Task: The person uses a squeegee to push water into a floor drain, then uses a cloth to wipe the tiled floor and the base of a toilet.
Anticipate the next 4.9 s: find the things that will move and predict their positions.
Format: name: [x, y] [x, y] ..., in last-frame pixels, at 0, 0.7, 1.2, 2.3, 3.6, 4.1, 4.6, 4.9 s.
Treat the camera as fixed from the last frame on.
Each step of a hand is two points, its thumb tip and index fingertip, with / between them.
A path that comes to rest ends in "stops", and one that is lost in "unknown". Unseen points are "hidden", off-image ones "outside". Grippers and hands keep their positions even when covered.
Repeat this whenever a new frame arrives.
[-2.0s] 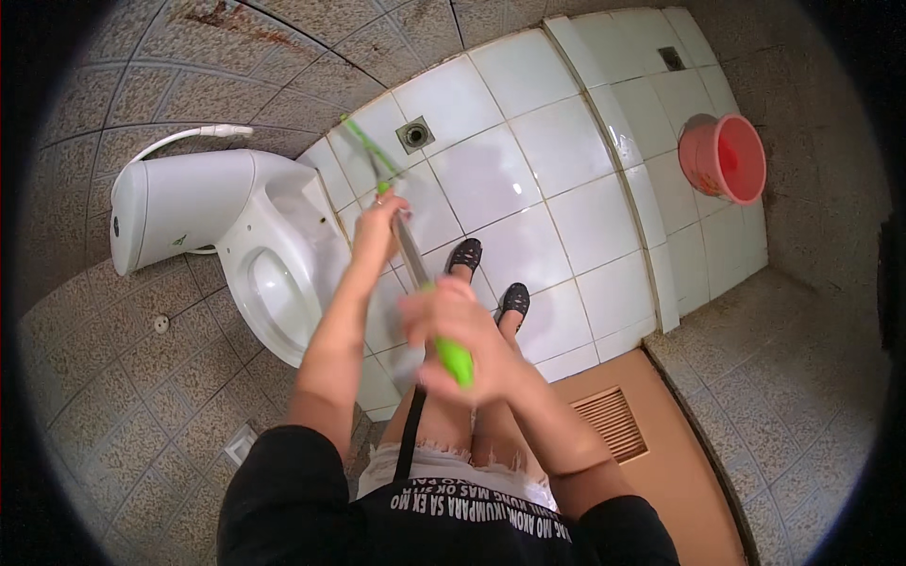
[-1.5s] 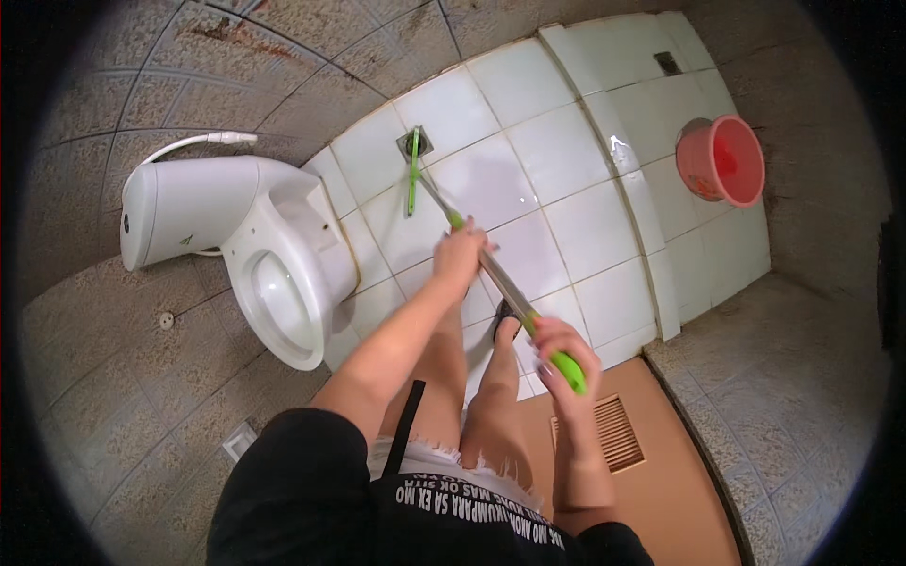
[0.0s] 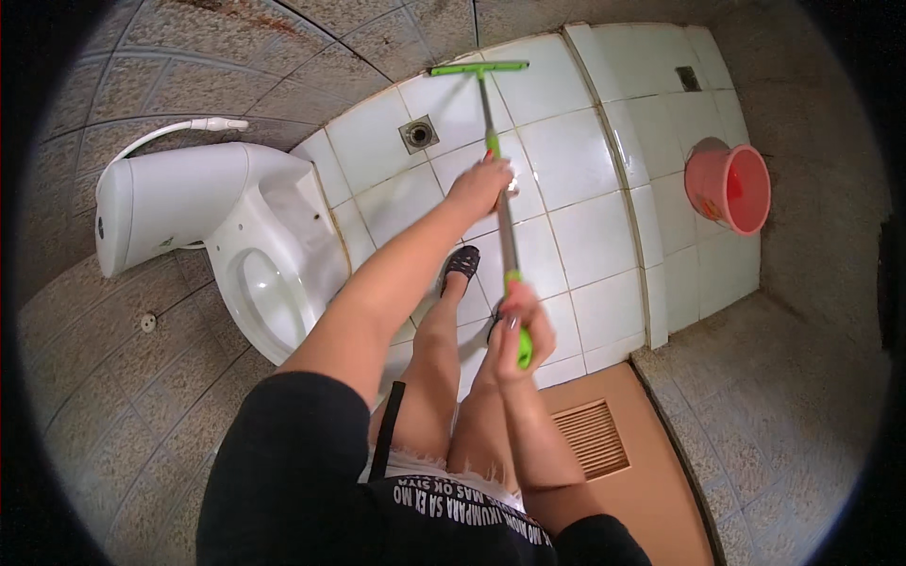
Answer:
green floor squeegee with metal handle: [493, 144] [386, 249] [517, 249] [640, 371] [300, 292] [424, 419] [382, 301] [377, 298]
left hand: [511, 192]/[502, 187] [392, 224]/[384, 227] [540, 256]/[529, 257] [626, 390]/[626, 387] [406, 262]/[377, 233] [451, 397]/[443, 399] [440, 218]/[444, 223] [474, 227]/[468, 231]
right hand: [514, 317]/[507, 313] [421, 324]/[428, 317] [616, 383]/[612, 388] [621, 443]/[629, 455] [302, 456]/[295, 443] [413, 459]/[410, 457] [309, 331]/[375, 323] [366, 556]/[450, 513]

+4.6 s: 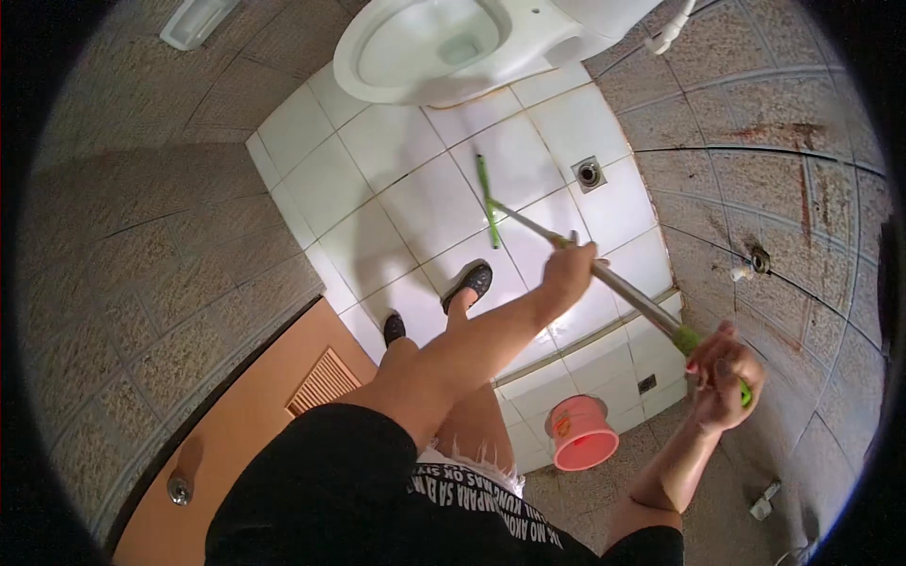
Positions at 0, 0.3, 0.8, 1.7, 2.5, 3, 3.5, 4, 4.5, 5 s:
green floor squeegee with metal handle: [558, 241] [593, 260] [584, 240] [638, 242] [668, 265] [577, 324] [525, 317] [637, 338] [590, 231] [617, 217]
left hand: [598, 262]/[590, 262] [601, 296]/[595, 290] [581, 266]/[582, 264] [602, 271]/[601, 267] [615, 256]/[613, 258] [528, 307]/[531, 304] [479, 303]/[483, 303] [586, 337]/[590, 328] [529, 229]/[536, 220] [560, 208]/[563, 204]
right hand: [729, 364]/[717, 386] [703, 481]/[690, 474] [692, 388]/[683, 399] [675, 404]/[665, 415] [641, 389]/[636, 375] [499, 463]/[500, 445] [432, 444]/[425, 432] [538, 432]/[535, 432] [432, 283]/[455, 289] [565, 326]/[559, 331]

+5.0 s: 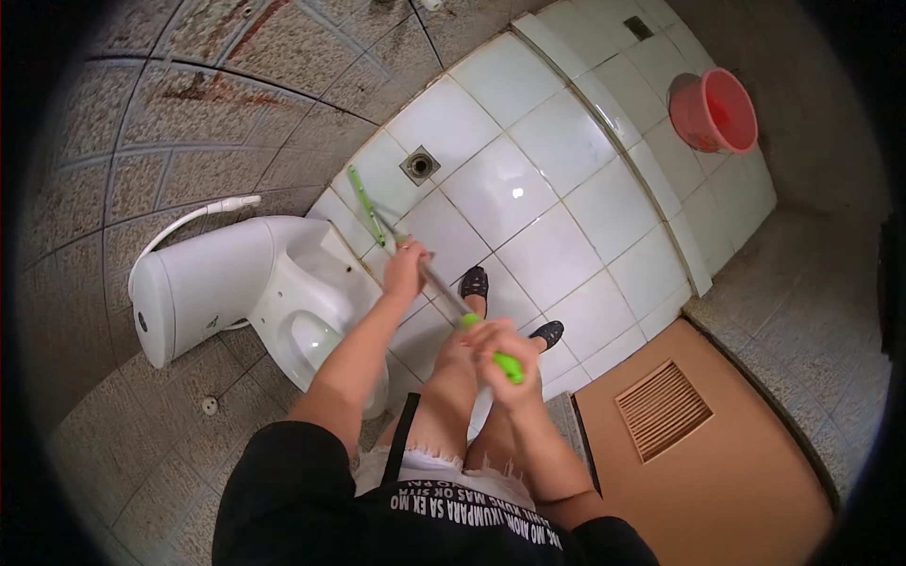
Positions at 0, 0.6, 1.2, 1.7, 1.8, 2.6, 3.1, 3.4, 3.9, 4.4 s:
green floor squeegee with metal handle: [401, 242] [544, 299] [578, 264] [813, 279] [826, 290] [788, 285] [802, 254] [800, 241] [825, 198] [799, 132]
pink plastic bucket: [715, 112] [715, 112] [715, 112] [715, 112] [715, 112] [712, 115] [609, 87] [494, 117] [597, 103] [597, 103]
left hand: [430, 256]/[426, 254] [561, 331]/[563, 324] [545, 254]/[536, 250] [738, 274]/[739, 255] [723, 253]/[719, 239] [699, 114]/[692, 116] [593, 127]/[583, 124] [494, 166]/[492, 161] [746, 228]/[741, 195] [756, 137]/[755, 134]
right hand: [480, 360]/[486, 364] [680, 443]/[665, 450] [657, 349]/[671, 355] [872, 385]/[858, 392] unknown

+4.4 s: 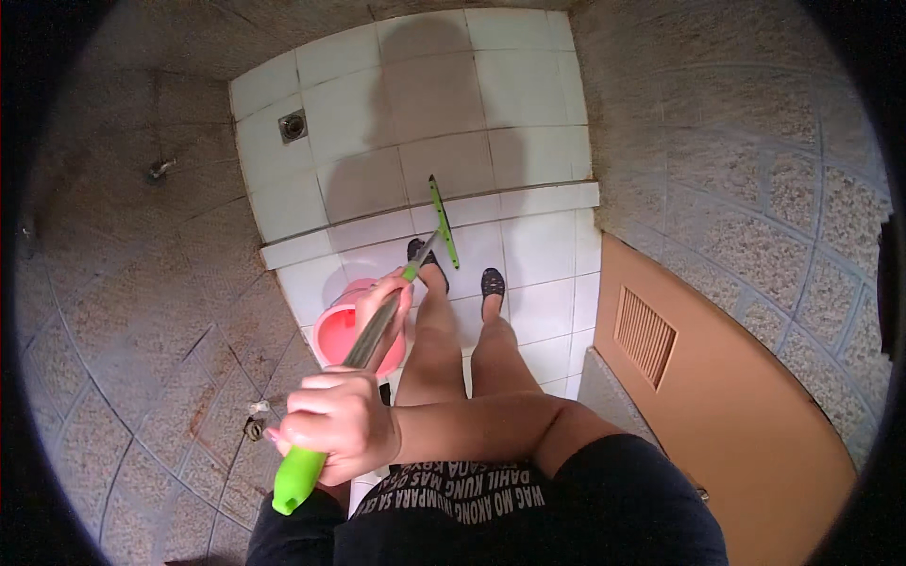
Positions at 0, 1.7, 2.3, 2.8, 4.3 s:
green floor squeegee with metal handle: [412, 270] [415, 197] [619, 138] [413, 156] [244, 210]
left hand: [412, 292]/[409, 286] [477, 200]/[458, 213] [625, 155]/[607, 153] [426, 188]/[422, 185] [264, 237]/[261, 234]
right hand: [280, 440]/[311, 435] [586, 315]/[604, 297] [643, 221]/[661, 199] [322, 360]/[318, 329] [240, 386]/[230, 369]

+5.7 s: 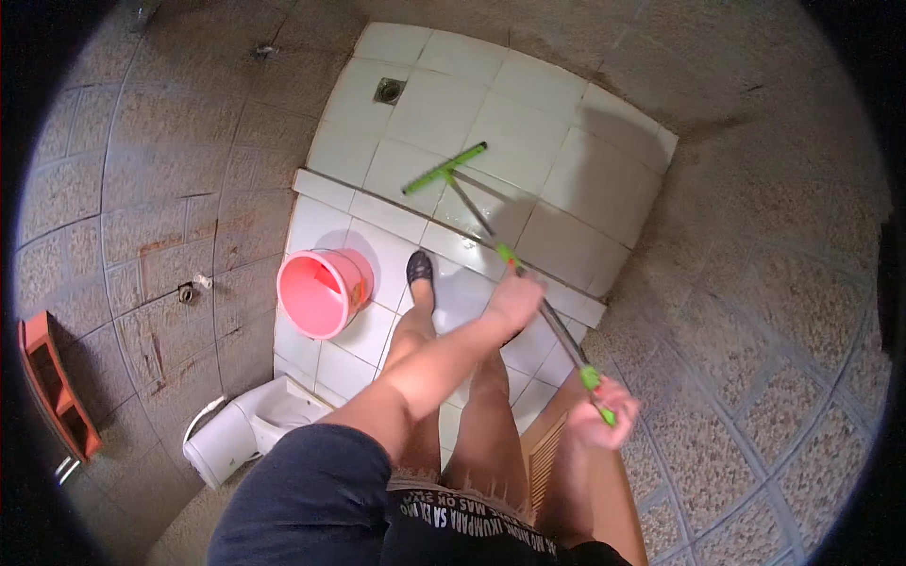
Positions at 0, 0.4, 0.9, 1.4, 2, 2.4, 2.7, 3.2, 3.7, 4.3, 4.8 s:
green floor squeegee with metal handle: [507, 256] [416, 172] [580, 157] [372, 65] [281, 103] [277, 34] [305, 47] [308, 74] [321, 62] [368, 86] [297, 98]
left hand: [530, 299]/[537, 292] [443, 214]/[444, 208] [602, 223]/[606, 211] [411, 102]/[414, 100] [314, 147]/[312, 141] [319, 46]/[329, 45] [347, 75]/[348, 72] [348, 115]/[346, 108] [359, 96]/[357, 94] [411, 134]/[406, 132] [332, 131]/[324, 134]
right hand: [622, 409]/[614, 407] [512, 285]/[505, 283] [672, 376]/[660, 373] [281, 200]/[279, 180] [195, 247]/[193, 226] [220, 107]/[223, 95] [257, 128]/[257, 115] [246, 192]/[245, 170] [331, 82]/[335, 75] [417, 116]/[419, 126] [304, 124]/[305, 118]

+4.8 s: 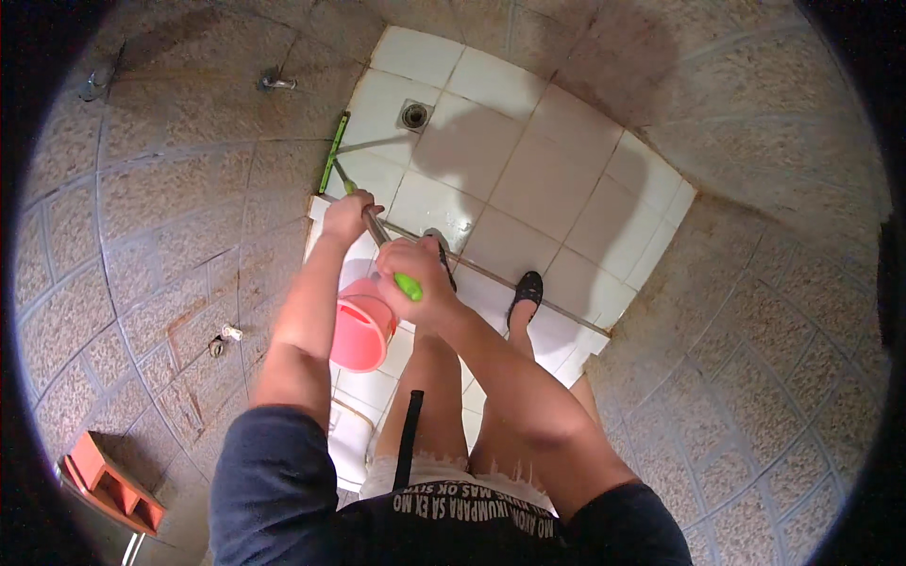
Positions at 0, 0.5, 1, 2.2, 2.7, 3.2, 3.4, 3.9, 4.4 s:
green floor squeegee with metal handle: [353, 191] [402, 186] [438, 183] [493, 262] [425, 171] [380, 140] [377, 215] [557, 259] [662, 303]
left hand: [384, 210]/[373, 209] [453, 197]/[442, 202] [491, 204]/[484, 206] [521, 295]/[508, 285] [470, 164]/[462, 160] [460, 132]/[449, 127] [422, 224]/[410, 195] [452, 277]/[428, 231] [522, 283]/[546, 233]
right hand: [395, 275]/[398, 271] [480, 306]/[493, 310] [545, 328]/[557, 327] [617, 442]/[609, 433] [521, 124]/[529, 139] [455, 92]/[485, 120] [457, 286]/[484, 299] [765, 463]/[748, 456] [780, 460]/[765, 464]

